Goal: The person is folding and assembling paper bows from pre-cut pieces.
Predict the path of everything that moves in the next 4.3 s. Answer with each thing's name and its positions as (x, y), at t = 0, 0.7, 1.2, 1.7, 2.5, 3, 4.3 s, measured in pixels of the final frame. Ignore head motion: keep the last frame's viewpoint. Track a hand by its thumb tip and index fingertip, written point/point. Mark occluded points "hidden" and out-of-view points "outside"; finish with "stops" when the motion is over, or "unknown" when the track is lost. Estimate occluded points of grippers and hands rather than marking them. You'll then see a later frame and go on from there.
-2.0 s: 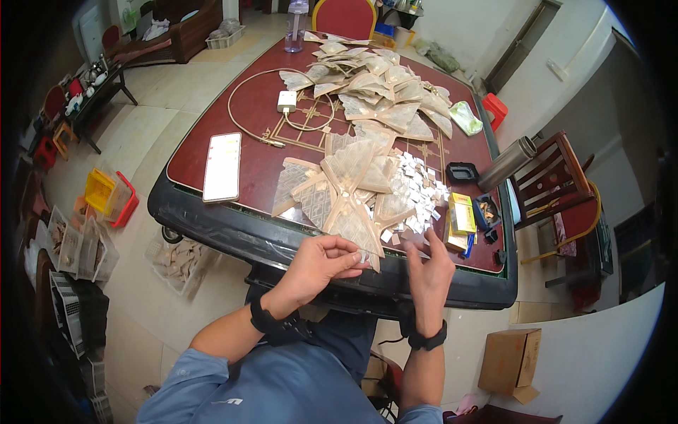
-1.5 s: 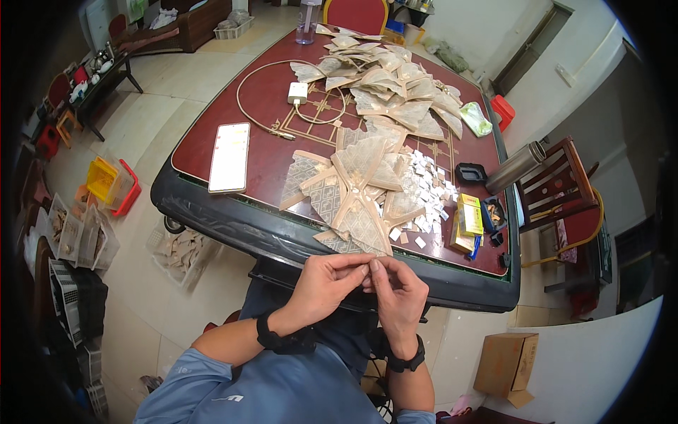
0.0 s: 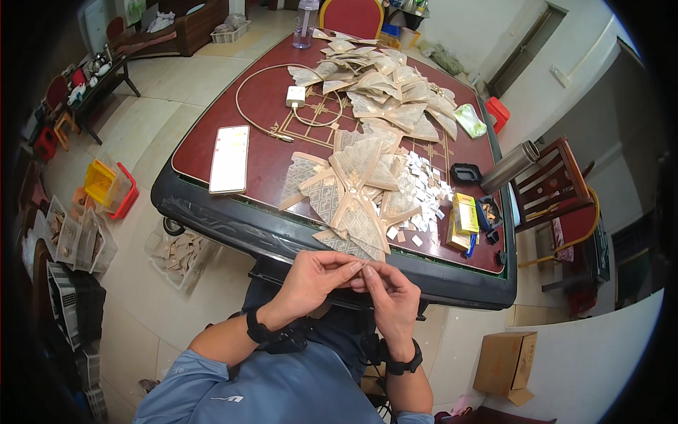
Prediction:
beige lace-patterned bow piece: (352, 192) (352, 192) (352, 192) (352, 192) (362, 193) (331, 234) (113, 220)
small white-backed beige adhesive tab: (363, 265) (355, 272) (359, 273) (377, 273) (395, 248) (342, 242) hidden
left hand: (356, 265)/(364, 261) (350, 271)/(352, 269) (351, 268)/(352, 268) (373, 271)/(377, 262) (364, 202)/(350, 180) (324, 226)/(343, 219) (120, 226)/(119, 229)
right hand: (368, 271)/(363, 263) (360, 278)/(356, 270) (395, 298)/(391, 296) (386, 273)/(376, 262) (399, 254)/(400, 243) (353, 259)/(350, 242) (421, 244)/(426, 241)

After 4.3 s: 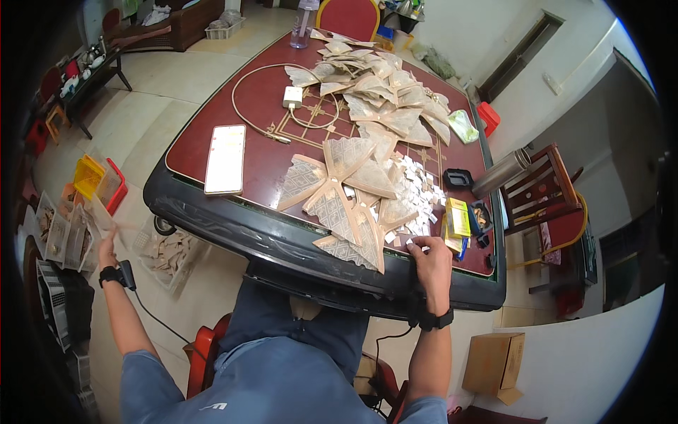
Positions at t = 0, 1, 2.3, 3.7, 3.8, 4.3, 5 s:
small white-backed beige adhesive tab: (410, 243) (375, 255) (363, 264) (353, 269) (354, 269) (353, 274) (365, 274)
left hand: (109, 225)/(109, 229) (374, 259)/(378, 249) (359, 272)/(366, 262) (347, 270)/(353, 268) (345, 270)/(353, 266) (345, 272)/(352, 268) (360, 269)/(365, 269)
right hand: (413, 246)/(418, 243) (379, 262)/(375, 252) (368, 267)/(365, 263) (359, 273)/(353, 266) (359, 275)/(352, 267) (357, 279)/(349, 271) (396, 295)/(395, 292)

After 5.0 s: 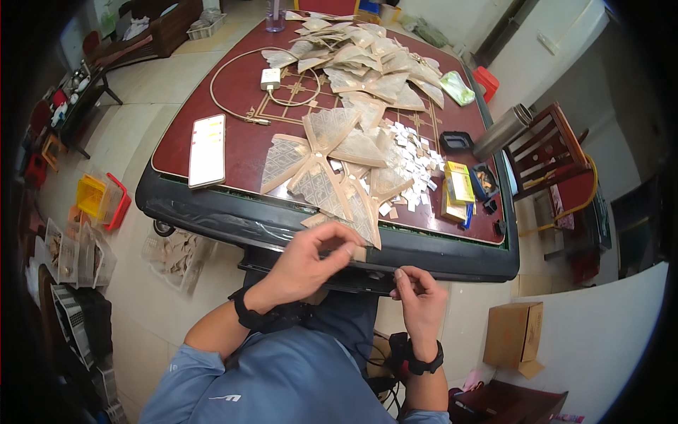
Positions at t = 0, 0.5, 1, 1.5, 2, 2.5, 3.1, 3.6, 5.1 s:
beige lace-patterned bow piece: (318, 156) (318, 156) (325, 158) (309, 164) (335, 182) (337, 188) (323, 233) (313, 230) hidden
small white-backed beige adhesive tab: (359, 253) (356, 235) (374, 242) (383, 242) (367, 220) (373, 229) (328, 238) (328, 240) hidden
left hand: (353, 248)/(358, 248) (346, 236)/(352, 231) (330, 168)/(315, 141) (306, 171)/(299, 159) (334, 185)/(319, 175) (330, 198)/(329, 192) (311, 233)/(332, 223) (305, 227)/(330, 231) (104, 232)/(104, 233)
right hand: (399, 274)/(398, 271) (367, 241)/(351, 235) (382, 247)/(377, 235) (388, 250)/(384, 240) (371, 224)/(372, 216) (379, 232)/(378, 226) (333, 237)/(330, 230) (338, 247)/(332, 238) (390, 219)/(397, 210)

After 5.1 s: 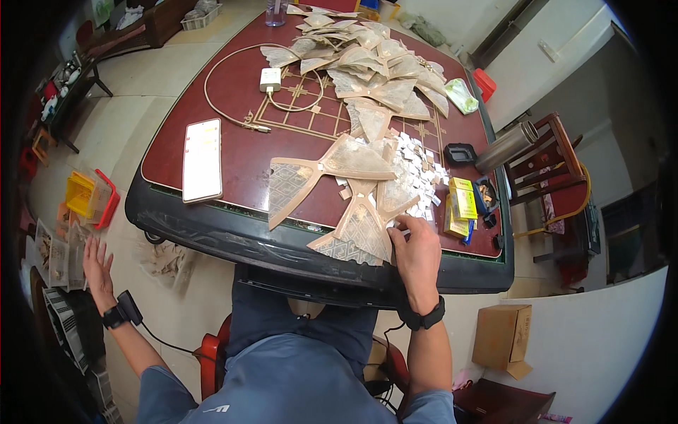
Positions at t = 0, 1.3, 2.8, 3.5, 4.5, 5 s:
small white-backed beige adhesive tab: (393, 227) (382, 252) (356, 261) (356, 259) (358, 269) (356, 271)
left hand: (93, 240)/(94, 240) (376, 256)/(380, 247) (351, 266)/(359, 253) (351, 265)/(358, 256) (352, 270)/(359, 267) (352, 270)/(359, 269)
right hand: (394, 234)/(400, 224) (384, 258)/(373, 250) (361, 263)/(360, 257) (361, 262)/(355, 256) (364, 275)/(356, 265) (364, 276)/(357, 263)

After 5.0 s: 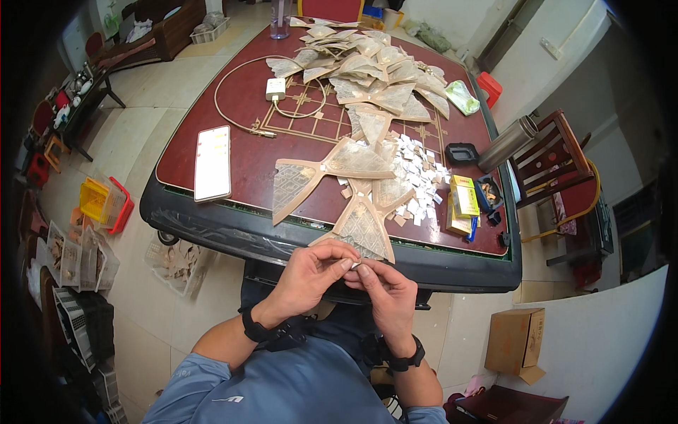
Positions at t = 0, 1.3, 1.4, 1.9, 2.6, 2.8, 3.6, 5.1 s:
beige lace-patterned bow piece: (323, 167) (323, 167) (323, 167) (323, 167) (322, 167) (319, 174) (298, 202) (100, 241)
small white-backed beige adhesive tab: (356, 265) (364, 272) (364, 273) (368, 259) (362, 259) (360, 259) (348, 234) hidden
left hand: (351, 264)/(359, 264) (357, 278)/(361, 271) (357, 279)/(362, 271) (360, 255)/(364, 256) (321, 173)/(314, 146) (317, 178)/(313, 158) (292, 207)/(307, 193) (100, 245)/(105, 238)
right hand: (364, 270)/(357, 259) (365, 278)/(360, 269) (365, 278)/(360, 270) (406, 295)/(405, 288) (371, 262)/(364, 253) (368, 264)/(363, 257) (354, 237)/(348, 228) (424, 220)/(428, 224)

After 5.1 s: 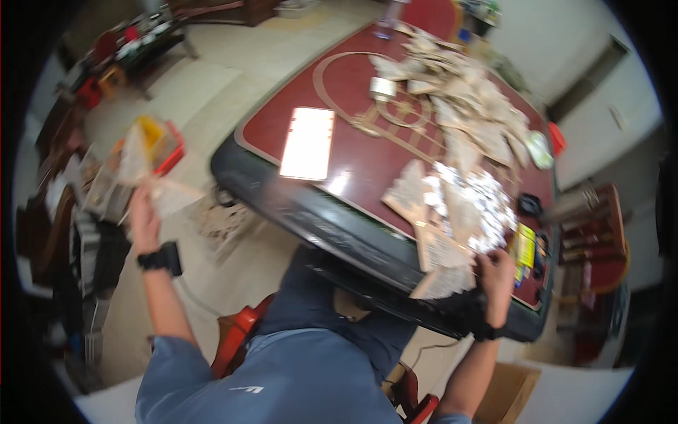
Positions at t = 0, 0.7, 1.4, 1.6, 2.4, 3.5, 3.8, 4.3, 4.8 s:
small white-backed beige adhesive tab: hidden (438, 261) (265, 164) (279, 172) (274, 177) (356, 225) (387, 250) (401, 261) (400, 263)
left hand: (143, 184)/(151, 179) (403, 256)/(413, 243) (260, 155)/(267, 155) (275, 164)/(283, 165) (269, 169)/(277, 171) (344, 229)/(357, 216) (380, 252)/(393, 240) (394, 264)/(405, 254) (395, 263)/(406, 258)
right hand: (481, 256)/(483, 260) (443, 264)/(450, 257) (330, 208)/(328, 185) (326, 186)/(317, 168) (353, 183)/(349, 167) (356, 235)/(360, 229) (392, 250)/(391, 248) (407, 260)/(402, 258) (404, 264)/(401, 260)

